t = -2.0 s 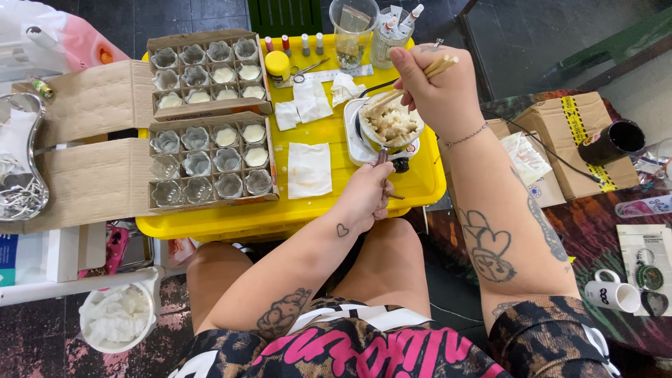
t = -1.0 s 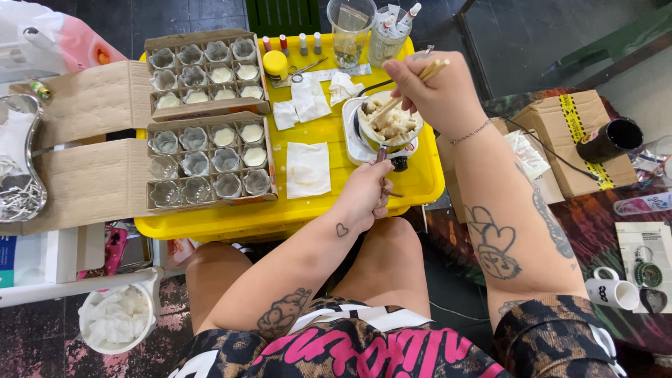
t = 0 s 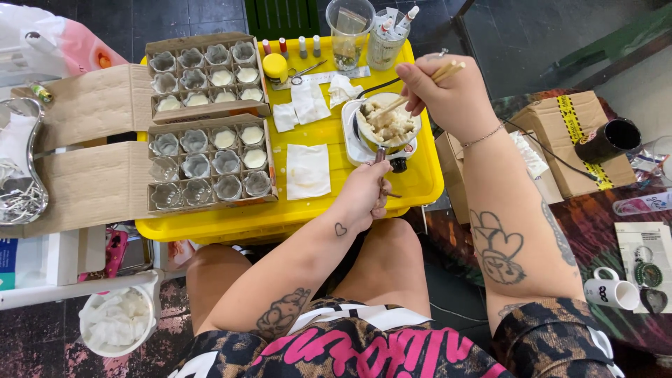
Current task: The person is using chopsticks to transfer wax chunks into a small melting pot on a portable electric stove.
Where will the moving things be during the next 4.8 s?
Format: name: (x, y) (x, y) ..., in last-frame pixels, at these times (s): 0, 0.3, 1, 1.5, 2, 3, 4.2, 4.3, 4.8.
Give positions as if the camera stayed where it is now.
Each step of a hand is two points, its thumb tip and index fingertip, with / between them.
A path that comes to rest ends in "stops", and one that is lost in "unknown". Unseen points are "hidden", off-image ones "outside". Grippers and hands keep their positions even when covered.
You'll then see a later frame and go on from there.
wooden chopstick: (414, 91) (422, 94) (455, 113) (445, 104) (443, 100) (422, 77) (386, 63) (390, 61) (378, 54)
wooden chopstick: (418, 93) (426, 96) (458, 118) (449, 111) (448, 105) (426, 81) (438, 100) (428, 114) (406, 140)
left hand: (386, 164)/(387, 169) (388, 165)/(386, 169) (388, 166)/(387, 169) (389, 158)/(386, 164) (384, 156)/(381, 163) (373, 105)/(363, 72) (395, 67)/(391, 49) (397, 65)/(393, 50) (388, 54)/(383, 42)
right hand: (402, 68)/(407, 94) (415, 73)/(414, 96) (487, 96)/(469, 124) (464, 81)/(450, 105) (459, 77)/(447, 100) (420, 33)/(426, 72) (455, 90)/(440, 120) (435, 107)/(427, 128) (397, 147)/(402, 154)

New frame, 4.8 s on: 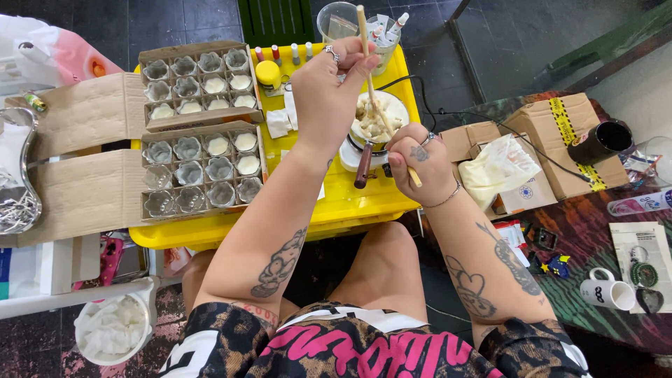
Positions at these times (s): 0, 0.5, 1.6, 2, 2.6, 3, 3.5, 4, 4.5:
wooden chopstick: (366, 59) (350, 55) (342, 78) (339, 81) (349, 88) (341, 83) (344, 85) (343, 83) (339, 90)
wooden chopstick: (396, 142) (423, 139) (417, 137) (424, 135) (426, 125) (421, 135) (439, 129) (421, 134) (434, 126)
left hand: (375, 59)/(371, 47) (359, 52)/(351, 41) (348, 74)/(343, 71) (340, 73)/(335, 73) (351, 83)/(348, 80) (345, 80)/(340, 76) (345, 80)/(340, 73) (344, 77)/(340, 70) (334, 81)/(330, 76)
right hand: (387, 149)/(393, 156) (435, 142)/(427, 156) (428, 142)/(422, 148) (437, 143)/(431, 149) (447, 138)/(431, 138) (437, 143)/(426, 150) (470, 135)/(450, 142) (439, 140)/(426, 149) (456, 133)/(435, 137)

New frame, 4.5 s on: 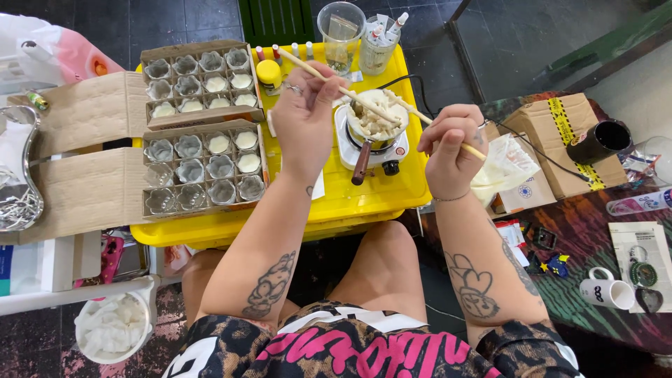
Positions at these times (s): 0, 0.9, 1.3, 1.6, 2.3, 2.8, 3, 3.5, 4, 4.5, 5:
wooden chopstick: (338, 88) (334, 90) (330, 88) (326, 85) (343, 91) (323, 84) (316, 82) (361, 84) (360, 83) (370, 94) (397, 103)
wooden chopstick: (434, 124) (439, 125) (431, 128) (432, 127) (420, 126) (411, 145) (431, 130) (429, 92) (425, 95) (421, 97) (415, 115)
left hand: (333, 79)/(329, 74) (334, 87)/(328, 83) (334, 87)/(329, 82) (324, 80)/(319, 76) (345, 82)/(334, 83) (325, 72)/(316, 82) (315, 71)/(305, 77) (369, 86)/(359, 49) (369, 79)/(357, 44) (378, 96)/(376, 59) (393, 116)/(392, 105)
right hand: (455, 131)/(435, 135) (471, 137)/(450, 131) (457, 132)/(447, 128) (456, 125)/(448, 120) (432, 131)/(424, 116) (416, 145)/(413, 140) (449, 127)/(441, 115) (435, 66)/(416, 64) (431, 66)/(415, 72) (417, 71)/(404, 62) (390, 92)/(399, 89)

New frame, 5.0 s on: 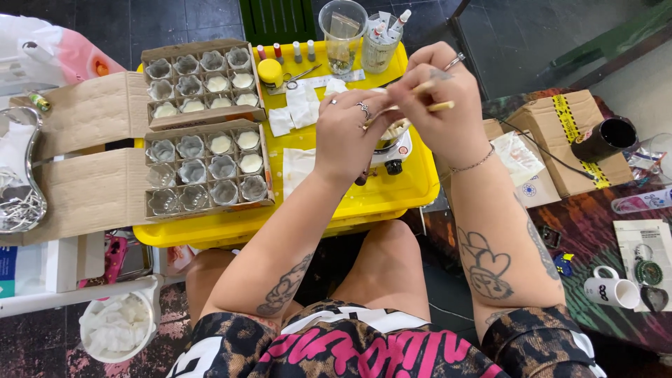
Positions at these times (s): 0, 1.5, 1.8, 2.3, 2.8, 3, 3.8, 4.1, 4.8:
wooden chopstick: (399, 101) (439, 82) (448, 73) (454, 100) (409, 83) (379, 62) (352, 55) (343, 62) (352, 76)
wooden chopstick: (417, 112) (442, 85) (453, 78) (458, 108) (412, 87) (383, 65) (357, 56) (346, 64) (356, 78)
left hand: (395, 114)/(394, 103) (383, 159)/(384, 171) (377, 159)/(385, 166) (378, 161)/(389, 167) (378, 162)/(385, 166) stops
right hand: (392, 90)/(401, 87) (441, 37)/(435, 54) (453, 28)/(443, 48) (471, 74)/(459, 74) (404, 40)/(396, 45) (357, 14)/(359, 23) (326, 10)/(334, 8) (312, 30)/(315, 21) (323, 49)/(328, 40)

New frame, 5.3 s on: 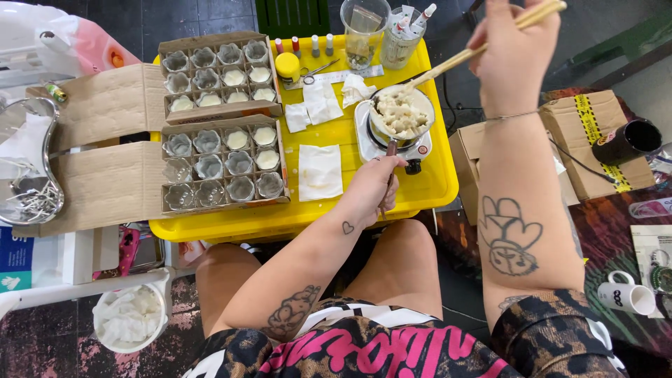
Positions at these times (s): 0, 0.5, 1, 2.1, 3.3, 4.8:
wooden chopstick: (479, 47) (498, 96) (470, 124) (428, 107) (375, 77) (358, 75)
wooden chopstick: (483, 50) (501, 103) (471, 131) (452, 111) (456, 145) (466, 143)
left hand: (394, 160)/(402, 166) (396, 160)/(407, 169) (385, 141)/(382, 152) (432, 112)/(430, 97) (386, 78)/(379, 75) (372, 77)/(365, 75)
right hand: outside (514, 58)/(509, 43) (487, 103)/(489, 91) (436, 111)/(436, 89) (469, 169)/(470, 158) (495, 151)/(480, 154)

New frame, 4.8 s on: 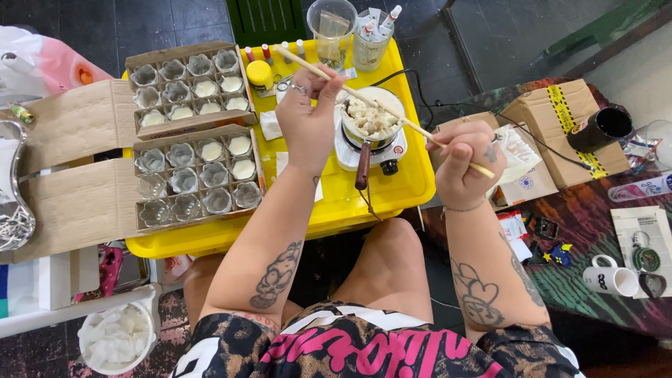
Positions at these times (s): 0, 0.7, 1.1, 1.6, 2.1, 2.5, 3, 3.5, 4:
wooden chopstick: (328, 78) (345, 85) (331, 81) (326, 83) (350, 92) (329, 81) (329, 81) (335, 78) (348, 84)
wooden chopstick: (434, 139) (423, 125) (386, 146) (418, 140) (419, 124) (421, 143) (435, 131) (410, 146) (397, 130)
left hand: (341, 80)/(334, 78) (363, 83)/(349, 82) (346, 72)/(332, 93) (338, 75)/(325, 83) (367, 88)/(354, 90) (348, 77)/(337, 79) (346, 75)/(335, 81) (353, 75)/(341, 85) (364, 77)/(351, 85)
right hand: (460, 144)/(449, 148) (434, 152)/(432, 143) (365, 181)/(381, 170) (414, 145)/(418, 144) (426, 125)/(425, 131) (429, 154)/(429, 155) (454, 155)/(448, 148) (412, 156)/(417, 161) (384, 155)/(398, 155)

